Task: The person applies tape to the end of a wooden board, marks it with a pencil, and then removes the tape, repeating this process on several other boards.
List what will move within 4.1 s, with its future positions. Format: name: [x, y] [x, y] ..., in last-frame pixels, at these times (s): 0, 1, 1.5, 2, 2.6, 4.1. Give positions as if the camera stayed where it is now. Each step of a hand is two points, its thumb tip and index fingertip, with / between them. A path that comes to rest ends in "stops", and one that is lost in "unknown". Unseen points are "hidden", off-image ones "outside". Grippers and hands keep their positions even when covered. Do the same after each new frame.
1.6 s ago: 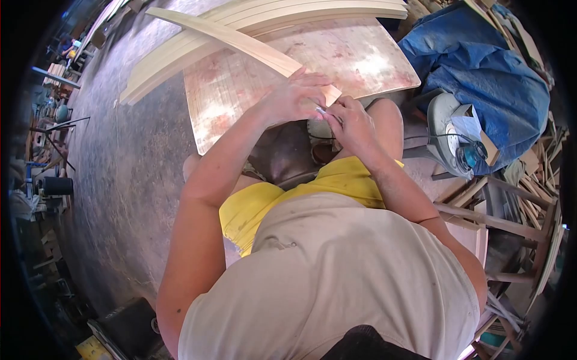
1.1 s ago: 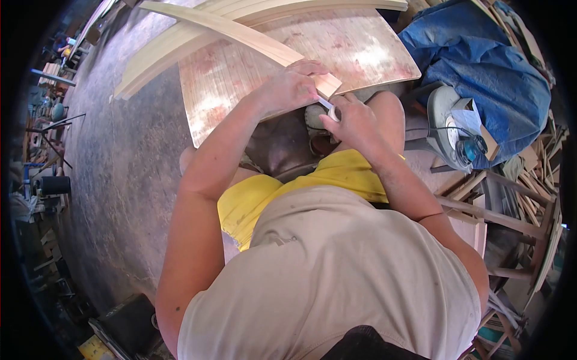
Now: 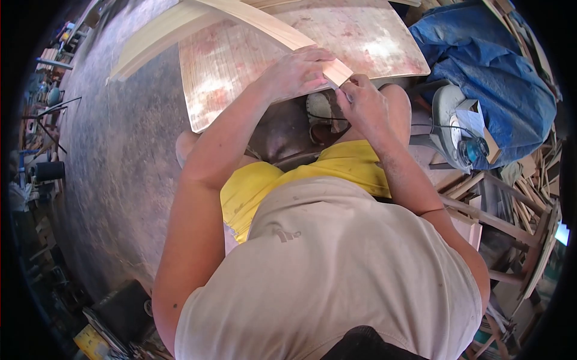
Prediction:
roll of white masking tape: [348, 96] [347, 97] [348, 96] [346, 96] [363, 97] [354, 96]
left hand: [323, 82]/[333, 63] [324, 80]/[332, 65] [321, 76]/[326, 56] [325, 92]/[342, 59] [316, 92]/[333, 66] [317, 107]/[321, 88]
right hand: [339, 93]/[343, 89] [340, 92]/[343, 88] [341, 91]/[345, 89] [338, 93]/[341, 91] [352, 102]/[353, 93] [332, 107]/[330, 92]

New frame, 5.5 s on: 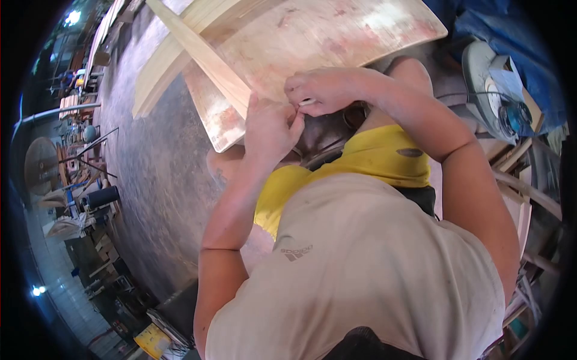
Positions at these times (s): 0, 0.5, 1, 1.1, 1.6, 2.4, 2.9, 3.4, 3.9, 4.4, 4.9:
long narrow wooden board: [209, 60] [188, 57] [188, 53] [190, 53] [192, 57] [185, 56] [196, 65] [205, 68] [205, 67] [202, 67] [193, 64]
roll of white masking tape: [307, 103] [298, 103] [303, 101] [303, 101] [304, 77] [304, 45] stops
left hand: [301, 116]/[290, 121] [293, 119]/[288, 122] [293, 119]/[290, 122] [293, 120]/[289, 124] [291, 121]/[288, 122] [303, 131]/[291, 124] [304, 130]/[287, 99] [251, 110]/[218, 97] [251, 112]/[218, 105] [242, 116]/[222, 108] [241, 118]/[253, 94]
right hand: [307, 112]/[302, 109] [301, 111]/[299, 108] [298, 112]/[298, 113] [297, 108]/[296, 108] [294, 54]/[275, 36] [289, 132]/[281, 134] [288, 130]/[285, 130] [284, 131]/[284, 132] [277, 124]/[277, 130] [256, 88]/[268, 102] [269, 8]/[263, 1]

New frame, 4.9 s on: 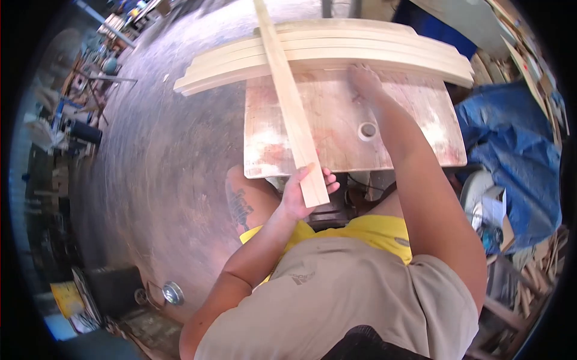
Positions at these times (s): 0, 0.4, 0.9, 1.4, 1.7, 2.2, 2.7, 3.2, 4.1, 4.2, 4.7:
long narrow wooden board: [287, 93] [280, 81] [280, 81] [288, 105] [286, 108] [282, 105] [282, 109] stops
light wooden pencil: [338, 69] [338, 69] [348, 63] [384, 206] [360, 222] [368, 208] [368, 203] [369, 200] [374, 200] [370, 200] [368, 200]
left hand: [303, 168]/[316, 151] [305, 165]/[321, 151] [301, 162]/[322, 150] [297, 150]/[320, 144] [290, 143]/[322, 138] [283, 129]/[320, 131] stops
right hand: [355, 80]/[353, 71] [350, 70]/[351, 67] [342, 76]/[341, 76] [358, 221]/[354, 210] [326, 218]/[323, 217] [326, 207]/[328, 210] [324, 200]/[328, 205] [327, 197]/[328, 200] [327, 199]/[328, 202] [326, 199]/[328, 202] [323, 198]/[324, 201]

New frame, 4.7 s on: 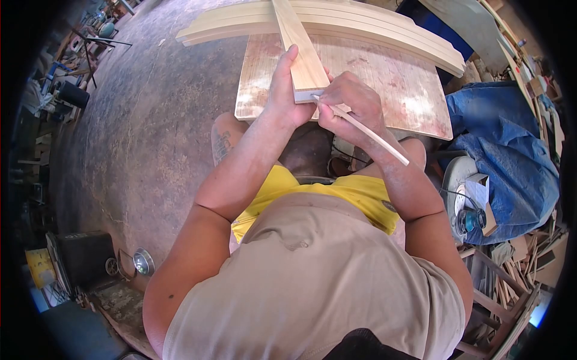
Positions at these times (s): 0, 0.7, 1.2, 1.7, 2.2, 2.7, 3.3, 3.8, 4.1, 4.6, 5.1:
long narrow wooden board: [292, 31] [297, 34] [300, 32] [322, 33] [277, 67] [258, 57] [233, 63] [247, 62] [258, 53] [266, 56] [268, 70]
light wooden pencil: [363, 129] hidden hidden [507, 167] [445, 101] [338, 42] [290, 33] [290, 50] [291, 56] [286, 51] [353, 58]
left hand: [292, 45]/[324, 59] [312, 87]/[328, 95] [298, 30]/[304, 36] [260, 9]/[265, 10] [282, 60]/[289, 55] [212, 127]/[200, 103] [201, 218]/[200, 217] [226, 173]/[224, 180] [241, 151]/[242, 159] [252, 140]/[252, 148] [255, 138]/[265, 129]
right hand: [323, 106]/[326, 103] [326, 92]/[309, 107] [330, 117]/[322, 112] [489, 144]/[487, 139] [375, 49]/[362, 44] [300, 26]/[297, 28] [252, 23]/[251, 29] [264, 36]/[266, 40] [268, 41]/[271, 44] [275, 38]/[274, 40] [350, 49]/[353, 47]

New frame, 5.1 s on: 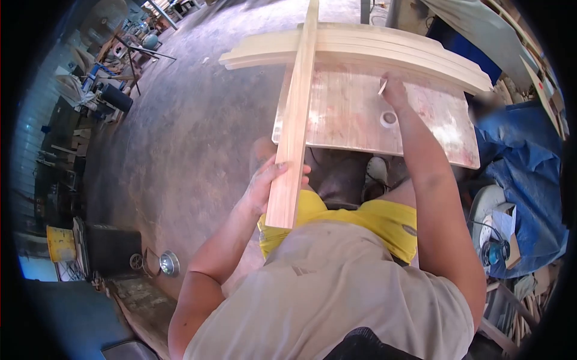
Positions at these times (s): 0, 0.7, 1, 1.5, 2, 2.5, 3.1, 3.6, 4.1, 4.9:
long narrow wooden board: [298, 103] [319, 100] [320, 81] [323, 83] [325, 91] [326, 100] stops
roll of white masking tape: [389, 118] [389, 118] [389, 118] [389, 118] [387, 120] [364, 129] [332, 136] [312, 144] [328, 174] [324, 203]
light wooden pencil: [383, 87] [343, 106] [344, 90] [347, 86] [396, 121] [382, 149] [354, 153] [377, 103] [364, 107] [364, 107]
left hand: [284, 163]/[295, 156] [333, 160]/[329, 154] [335, 138]/[330, 134] [336, 130]/[333, 127] [336, 134]/[331, 124] [317, 143]/[305, 125] [316, 136]/[317, 128] [297, 132]/[299, 133] [313, 158]/[316, 158] [303, 174]/[304, 176]
right hand: [380, 79]/[383, 76] [320, 94]/[312, 100] [322, 80]/[315, 85] [325, 78]/[318, 83] [384, 111]/[388, 107] [365, 144]/[369, 133] [335, 153]/[337, 141] [385, 98]/[386, 89] [329, 192]/[331, 170] [333, 229]/[329, 215]

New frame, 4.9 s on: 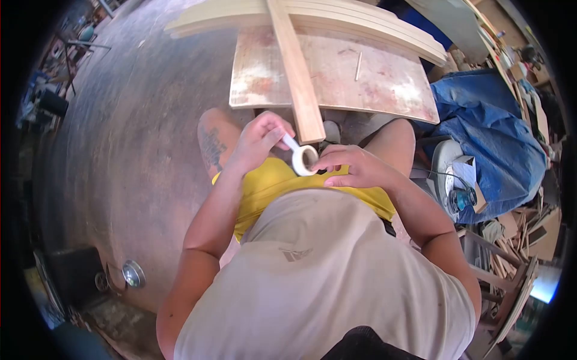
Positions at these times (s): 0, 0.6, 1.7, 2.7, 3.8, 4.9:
long narrow wooden board: [293, 58] [293, 58] [293, 58] [293, 58] [293, 58] [297, 74]
roll of white masking tape: [306, 160] [281, 125] [308, 164] [305, 162] [309, 161] [320, 157]
light wooden pencil: [358, 66] [342, 50] hidden hidden hidden hidden
left hand: [282, 129]/[283, 132] [254, 114]/[253, 115] [285, 129]/[283, 132] [294, 122]/[297, 121] [297, 125]/[297, 124] [284, 116]/[318, 114]
right hand: [327, 185]/[319, 171] [347, 57]/[345, 52] [314, 186]/[317, 174] [311, 177]/[315, 170] [317, 176]/[318, 168] [322, 177]/[327, 166]

